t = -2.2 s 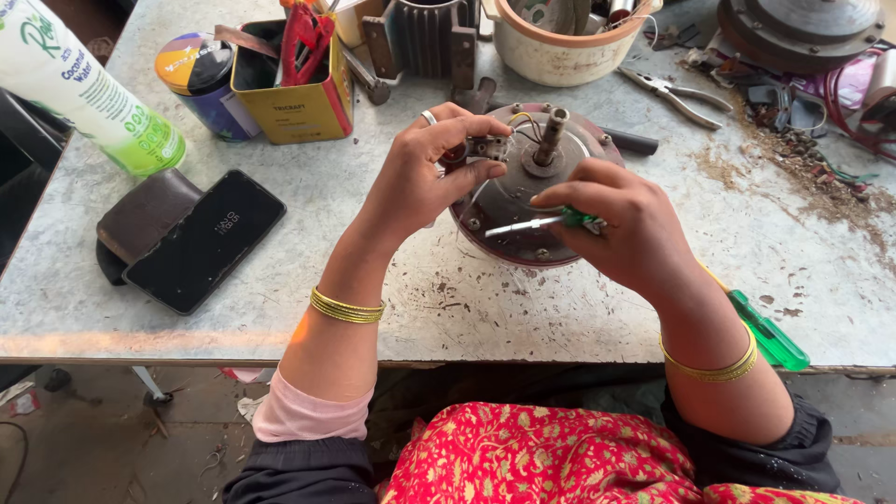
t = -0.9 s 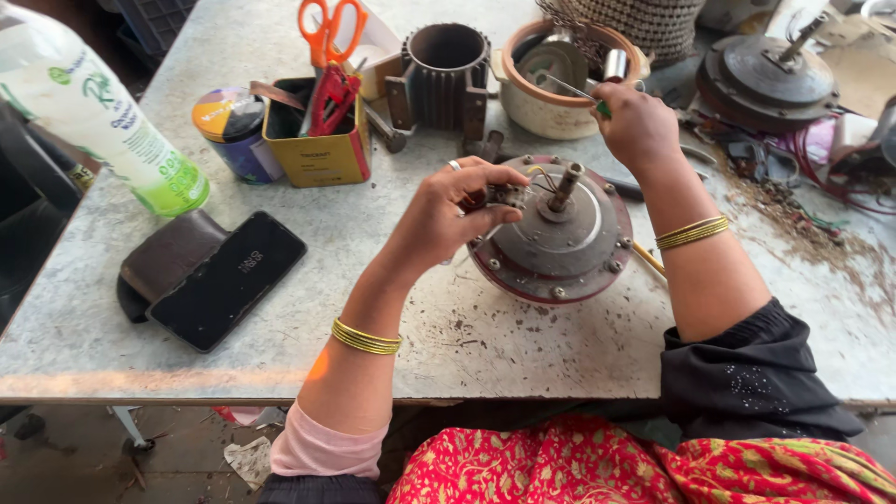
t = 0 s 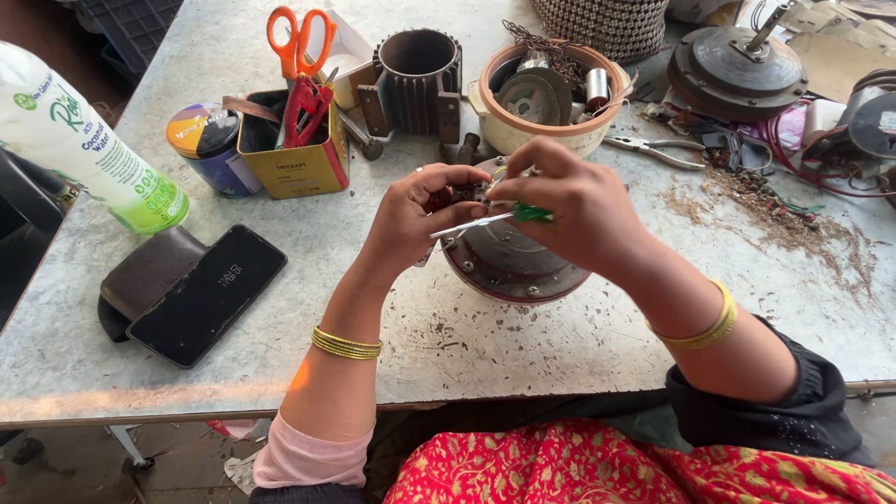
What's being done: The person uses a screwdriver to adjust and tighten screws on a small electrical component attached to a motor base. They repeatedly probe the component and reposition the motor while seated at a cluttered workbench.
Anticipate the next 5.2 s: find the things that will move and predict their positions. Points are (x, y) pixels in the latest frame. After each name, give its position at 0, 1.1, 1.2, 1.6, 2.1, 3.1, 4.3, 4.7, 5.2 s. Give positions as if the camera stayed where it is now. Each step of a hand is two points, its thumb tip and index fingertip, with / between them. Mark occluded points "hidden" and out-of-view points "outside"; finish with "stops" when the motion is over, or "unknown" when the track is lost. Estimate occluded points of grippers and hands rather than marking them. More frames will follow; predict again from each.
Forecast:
small green-handled screwdriver: (510, 214) (568, 225) (562, 230) (551, 236) (551, 240) (568, 230) stops
small wired connector block with capacitor: (469, 193) (474, 192) (475, 193) (478, 192) (477, 194) (480, 196) (484, 200) (485, 209) (481, 201)
left hand: (483, 212)/(487, 181) (472, 207)/(485, 182) (473, 210)/(486, 182) (475, 215)/(486, 182) (477, 216)/(485, 183) (480, 217)/(487, 183) (485, 227)/(491, 191) (492, 234)/(499, 197) (487, 224)/(493, 189)
right hand: (503, 213)/(491, 196) (579, 248)/(555, 220) (573, 247)/(549, 226) (567, 242)/(539, 233) (568, 236)/(536, 235) (568, 246)/(557, 225) (566, 245)/(556, 230) (567, 247)/(557, 232) (563, 249)/(567, 225)

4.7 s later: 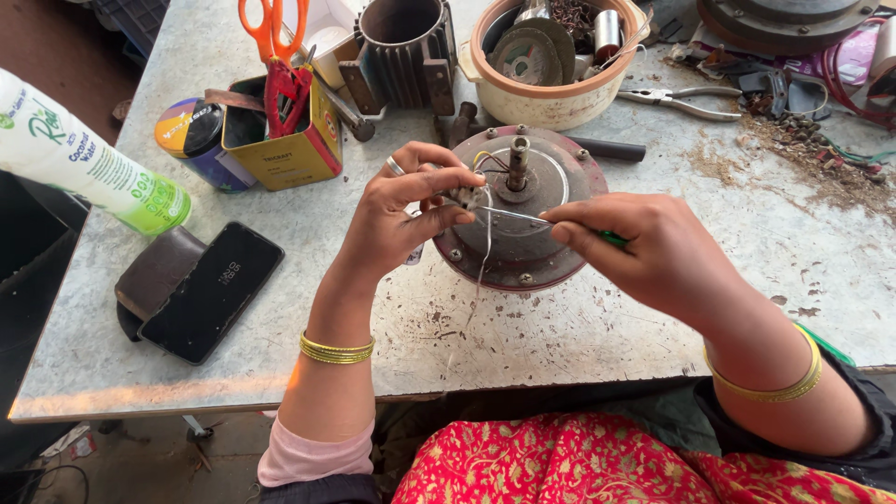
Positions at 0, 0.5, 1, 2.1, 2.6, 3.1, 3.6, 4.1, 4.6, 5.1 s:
small green-handled screwdriver: (557, 224) (550, 220) (565, 213) (558, 203) (559, 199) (553, 201) (545, 203) (538, 184) (537, 224) (489, 230)
small wired connector block with capacitor: (463, 196) (459, 188) (465, 188) (459, 180) (461, 178) (459, 177) (457, 176) (463, 185) (456, 196) (445, 199)
left hand: (474, 224)/(477, 182) (469, 213)/(472, 173) (470, 209)/(473, 172) (467, 207)/(468, 165) (469, 205)/(468, 165) (467, 205)/(466, 163) (468, 205)/(465, 160) (474, 215)/(473, 170) (473, 225)/(472, 184) (464, 227)/(466, 186)
right hand: (555, 235)/(545, 217) (551, 238)/(554, 211) (570, 228)/(572, 201) (556, 222)/(564, 186) (565, 214)/(563, 187) (563, 220)/(561, 191) (554, 225)/(551, 198) (554, 214)/(553, 186) (528, 232)/(519, 208) (484, 233)/(476, 207)

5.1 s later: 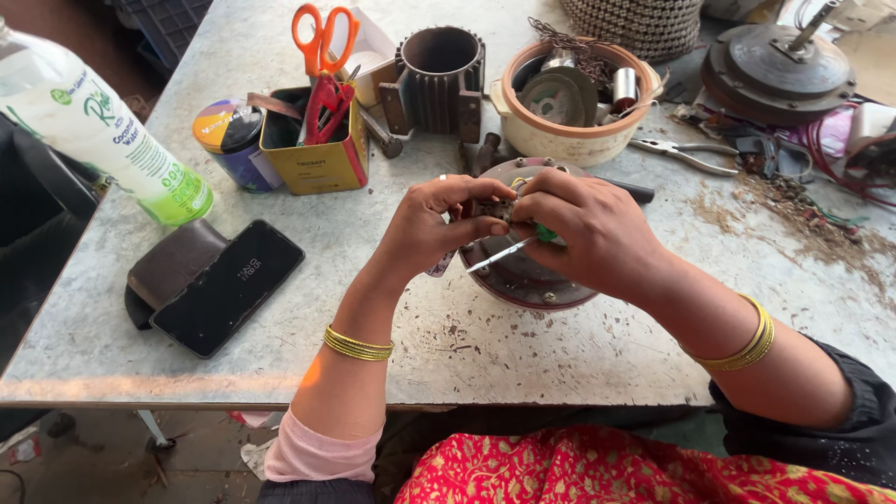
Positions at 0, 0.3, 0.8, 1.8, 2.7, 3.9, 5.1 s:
small green-handled screwdriver: (529, 239) (550, 240) (565, 208) (581, 227) (573, 225) (565, 216) (578, 213)
left hand: (505, 235)/(511, 199) (505, 239)/(509, 200) (505, 231)/(508, 191) (497, 213)/(506, 179) stops
right hand: (523, 243)/(521, 217) (534, 233)/(531, 215) (554, 229)/(558, 206) (586, 248)/(576, 229) (588, 245)/(578, 224) (582, 244)/(573, 209) (575, 232)/(584, 201)

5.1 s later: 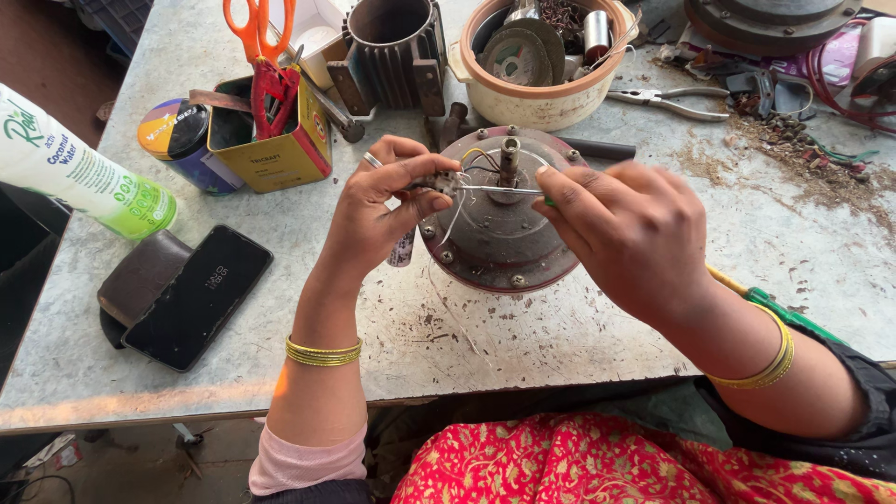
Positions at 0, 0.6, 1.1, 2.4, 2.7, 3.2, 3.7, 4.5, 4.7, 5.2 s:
small green-handled screwdriver: (536, 192) (542, 188) (541, 189) (523, 222) (511, 245) (514, 249) (560, 203) (553, 219) (552, 218) (547, 213)
small wired connector block with capacitor: (444, 182) (444, 177) (443, 181) (474, 206) (474, 210) (475, 206) (466, 196) (475, 199) (475, 208) (480, 217)
left hand: (453, 205)/(456, 167) (453, 203)/(452, 163) (453, 205)/(454, 165) (483, 239)/(485, 193) (482, 241)/(485, 196) (483, 237)/(483, 193) (475, 222)/(475, 177) (484, 237)/(506, 202) (469, 236)/(492, 197) (484, 244)/(501, 206)
right hand: (535, 213)/(541, 177) (535, 202)/(546, 174) (538, 209)/(551, 168) (510, 232)/(506, 210) (504, 244)/(500, 219) (501, 237)/(499, 216) (516, 215)/(507, 198) (520, 234)/(494, 201) (518, 228)/(495, 210) (514, 222)/(509, 219)

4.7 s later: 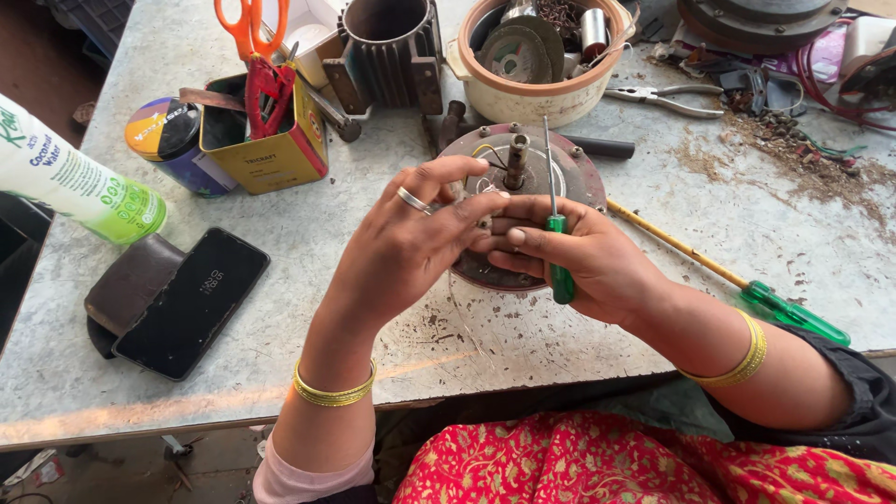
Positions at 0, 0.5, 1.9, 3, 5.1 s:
small wired connector block with capacitor: (479, 207) (485, 216) (495, 222) (492, 221) hidden
left hand: (474, 235)/(499, 195) (491, 243)/(510, 204) (495, 245)/(513, 207) (493, 241)/(501, 195) unknown
right hand: (522, 227)/(496, 209) (517, 221)/(511, 218) (515, 233)/(516, 229) (505, 230)/(505, 222) (494, 375)/(483, 349)

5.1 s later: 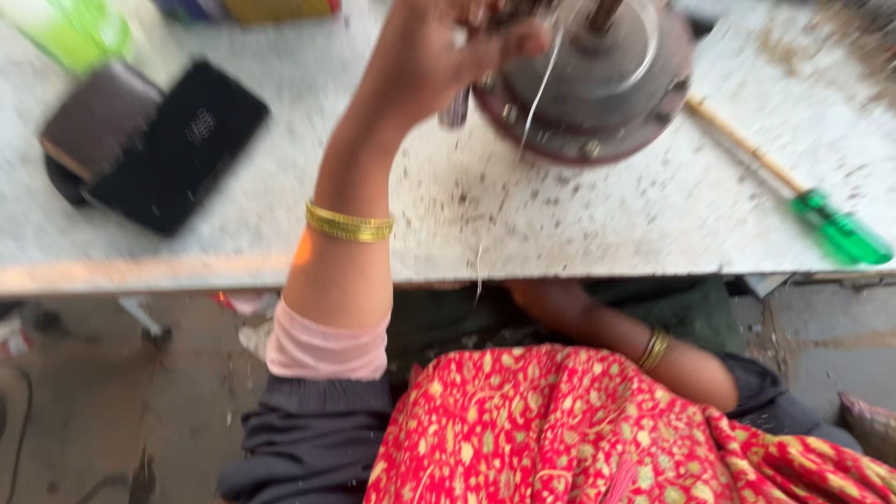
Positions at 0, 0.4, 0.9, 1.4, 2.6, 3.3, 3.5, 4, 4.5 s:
small green-handled screwdriver: hidden hidden hidden outside (647, 72) (661, 55) (659, 65) (653, 59) (651, 54)
small wired connector block with capacitor: hidden outside (530, 6) (520, 14) outside (548, 10) (554, 13) (555, 18) (555, 26)
right hand: (505, 278)/(497, 251) (506, 287)/(498, 273) (555, 319)/(551, 302) outside (648, 114)/(629, 45) (659, 82)/(652, 28) (652, 97)/(651, 43) (658, 90)/(657, 47) (661, 92)/(666, 42)

